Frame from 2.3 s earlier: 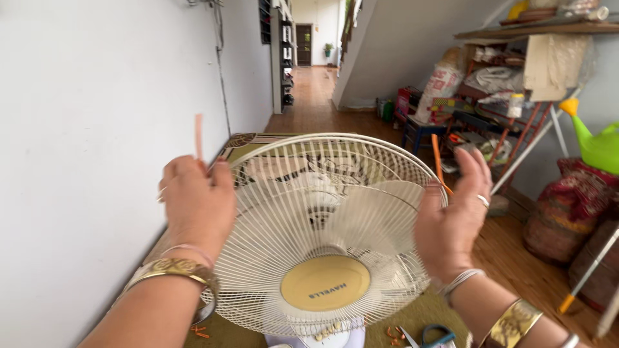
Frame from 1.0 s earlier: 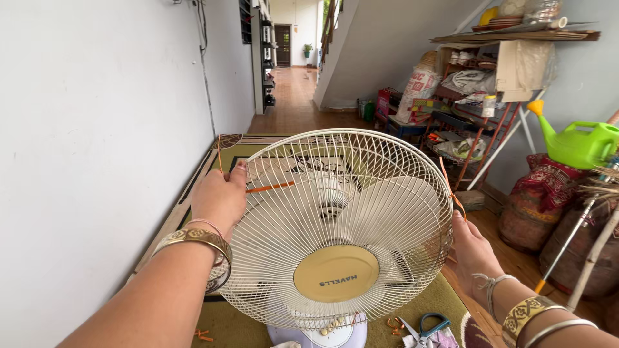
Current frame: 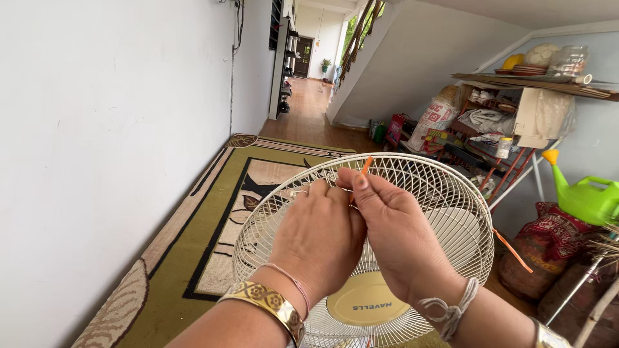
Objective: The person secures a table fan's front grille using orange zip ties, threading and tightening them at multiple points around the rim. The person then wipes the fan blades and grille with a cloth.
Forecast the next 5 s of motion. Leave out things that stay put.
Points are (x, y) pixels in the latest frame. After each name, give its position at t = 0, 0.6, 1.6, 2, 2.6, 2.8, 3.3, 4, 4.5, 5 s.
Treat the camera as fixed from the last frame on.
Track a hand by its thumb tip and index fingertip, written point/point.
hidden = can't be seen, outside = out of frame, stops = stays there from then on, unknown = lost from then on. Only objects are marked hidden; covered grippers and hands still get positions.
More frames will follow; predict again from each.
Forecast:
orange zip tie: (366, 168) (406, 229) (337, 177) hidden hidden hidden (342, 152) (360, 161) (353, 165) (354, 163)
left hand: (358, 212)/(341, 215) (332, 172)/(326, 166) (321, 172)/(318, 169) (330, 170)/(326, 169) (333, 166)/(337, 165) (340, 162)/(339, 166) (343, 129)/(343, 138) (348, 134)/(345, 142) (336, 135)/(330, 141) (336, 134)/(332, 145)
right hand: (358, 181)/(336, 180) (363, 178)/(365, 185) (346, 186)/(353, 187) (345, 184)/(358, 189) (335, 167)/(345, 169) (336, 165)/(343, 163) (349, 137)/(354, 143) (365, 163)/(364, 157) (370, 163)/(362, 157) (374, 158)/(367, 153)

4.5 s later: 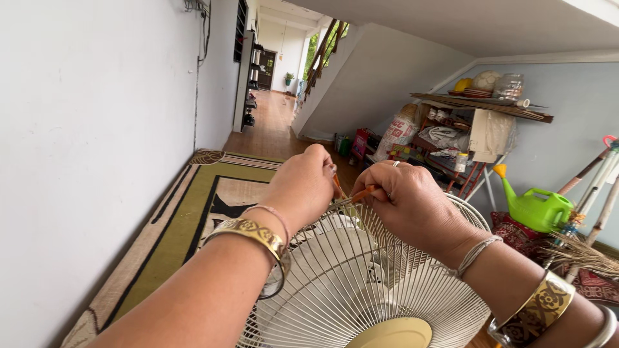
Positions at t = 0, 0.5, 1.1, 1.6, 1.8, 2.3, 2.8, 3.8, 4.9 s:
orange zip tie: (352, 198) (354, 196) (352, 193) (341, 184) (344, 182) (325, 172) (327, 178) (337, 175) (319, 166)
left hand: (333, 164)/(325, 170) (332, 163)/(326, 173) (329, 164)/(327, 174) (337, 162)/(338, 165) (342, 167)/(338, 170) (344, 200)/(335, 210) (337, 199)/(332, 208) (344, 186)/(344, 197) (330, 175)/(326, 196)
right hand: (373, 198)/(365, 191) (377, 192)/(370, 187) (374, 193)/(371, 187) (344, 194)/(356, 184) (340, 196)/(352, 184) (368, 171)/(366, 165) (368, 213)/(354, 198) (364, 218)/(376, 220) (327, 200)/(343, 194)

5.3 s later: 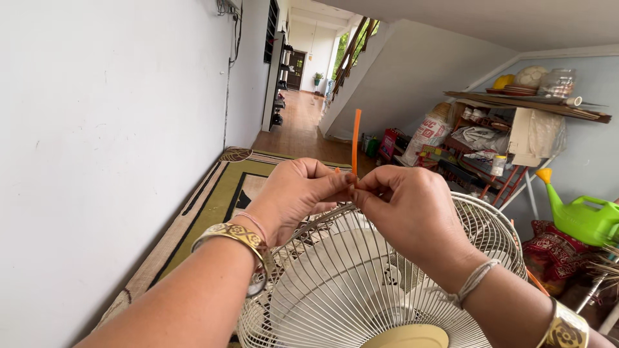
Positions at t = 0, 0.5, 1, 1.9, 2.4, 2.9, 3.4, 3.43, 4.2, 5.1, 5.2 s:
orange zip tie: (354, 169) (363, 179) (360, 167) (371, 163) (380, 185) (396, 198) (389, 196) (388, 195) (364, 200) (385, 212) (386, 209)
left hand: (349, 174)/(340, 183) (342, 161)/(337, 173) (337, 148)/(335, 160) (357, 162)/(353, 164) (373, 193)/(378, 188) (388, 198)/(386, 203) (385, 178)/(388, 197) (386, 174)/(388, 196) (349, 176)/(347, 184) (377, 186)/(376, 186) (377, 181)/(375, 187)
right hand: (353, 195)/(360, 192) (360, 198)/(366, 205) (361, 177)/(357, 182) (372, 167)/(367, 178) (386, 174)/(385, 186) (398, 191)/(402, 192) (390, 186)/(391, 178) (390, 185)/(391, 177) (382, 216)/(392, 220) (387, 232)/(402, 248) (389, 222)/(400, 241)

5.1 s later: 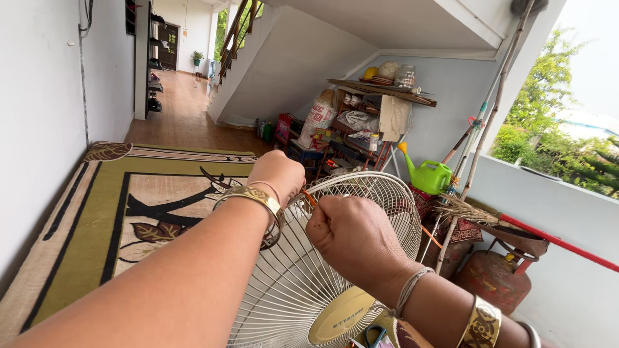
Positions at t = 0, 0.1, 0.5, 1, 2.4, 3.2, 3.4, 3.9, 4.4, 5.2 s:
orange zip tie: (309, 197) (309, 195) (300, 187) (288, 177) (297, 166) (288, 169) (280, 175) (259, 185) (256, 186) (273, 191)
left hand: (297, 173)/(296, 174) (297, 168)/(296, 175) (288, 170)/(285, 173) (295, 154)/(289, 156) (294, 191)/(291, 188) (292, 178)/(291, 178) (291, 183)/(287, 185) (264, 178)/(268, 184) (263, 179)/(264, 197) (283, 158)/(261, 182)
right hand: (316, 216)/(329, 228) (318, 206)/(327, 221) (310, 180)/(314, 203) (297, 184)/(300, 189) (299, 179)/(305, 177) (295, 178)/(294, 180) (299, 178)/(288, 177) (304, 184)/(293, 175) (307, 168)/(302, 171) (311, 193)/(311, 185)

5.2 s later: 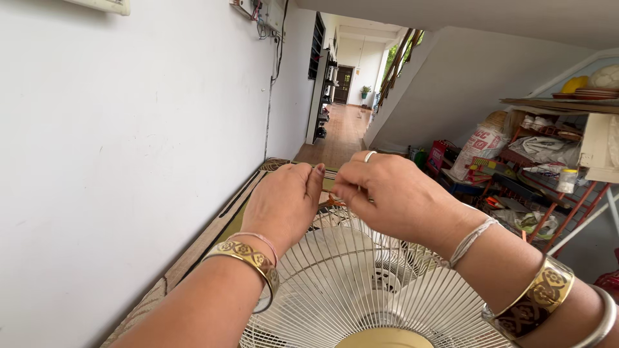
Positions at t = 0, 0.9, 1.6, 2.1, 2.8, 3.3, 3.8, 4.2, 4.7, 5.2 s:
white wire fan grille: (379, 295) (379, 295) (358, 279) (381, 288) (357, 287) (376, 290) (366, 301) (371, 294) stops
orange zip tie: (333, 201) (322, 198) (309, 186) (309, 186) hidden hidden hidden hidden hidden hidden
left hand: (322, 166)/(309, 189) (296, 176)/(294, 188) (210, 271)/(234, 263) (318, 178)/(308, 214) (220, 251)/(224, 270) (280, 196)/(280, 193) (193, 224)/(212, 236) (245, 236)/(242, 248) (255, 207)/(254, 215) (226, 248)/(245, 247)
right hand: (339, 201)/(345, 194) (359, 196)/(373, 202) (470, 210)/(458, 226) (543, 316)/(509, 301) (472, 209)/(464, 211) (540, 270)/(501, 266) (558, 249)/(542, 241) (503, 213)/(492, 219) (529, 255)/(525, 267) (493, 216)/(475, 211)

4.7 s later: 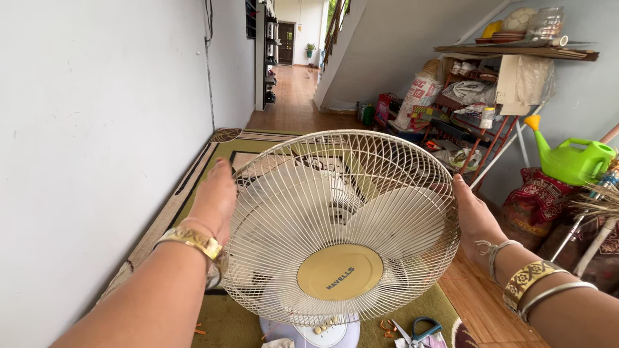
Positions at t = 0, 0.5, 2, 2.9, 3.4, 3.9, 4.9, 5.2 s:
white wire fan grille: (339, 230) (334, 230) (334, 239) (334, 234) (349, 215) stops
orange zip tie: hidden hidden hidden hidden hidden outside (299, 305) (360, 222)
left hand: (221, 164)/(221, 174) (199, 207)/(217, 206) (362, 144)/(363, 141) (374, 130)/(378, 132) (195, 190)/(200, 186) outside (290, 287)/(291, 288) (348, 199)/(344, 201)
right hand: (457, 176)/(457, 188) (427, 144)/(414, 144) (393, 147)/(389, 155) (388, 139)/(394, 138) (310, 174)/(309, 170) (232, 347)/(234, 341) (285, 272)/(291, 277) (363, 190)/(356, 193)

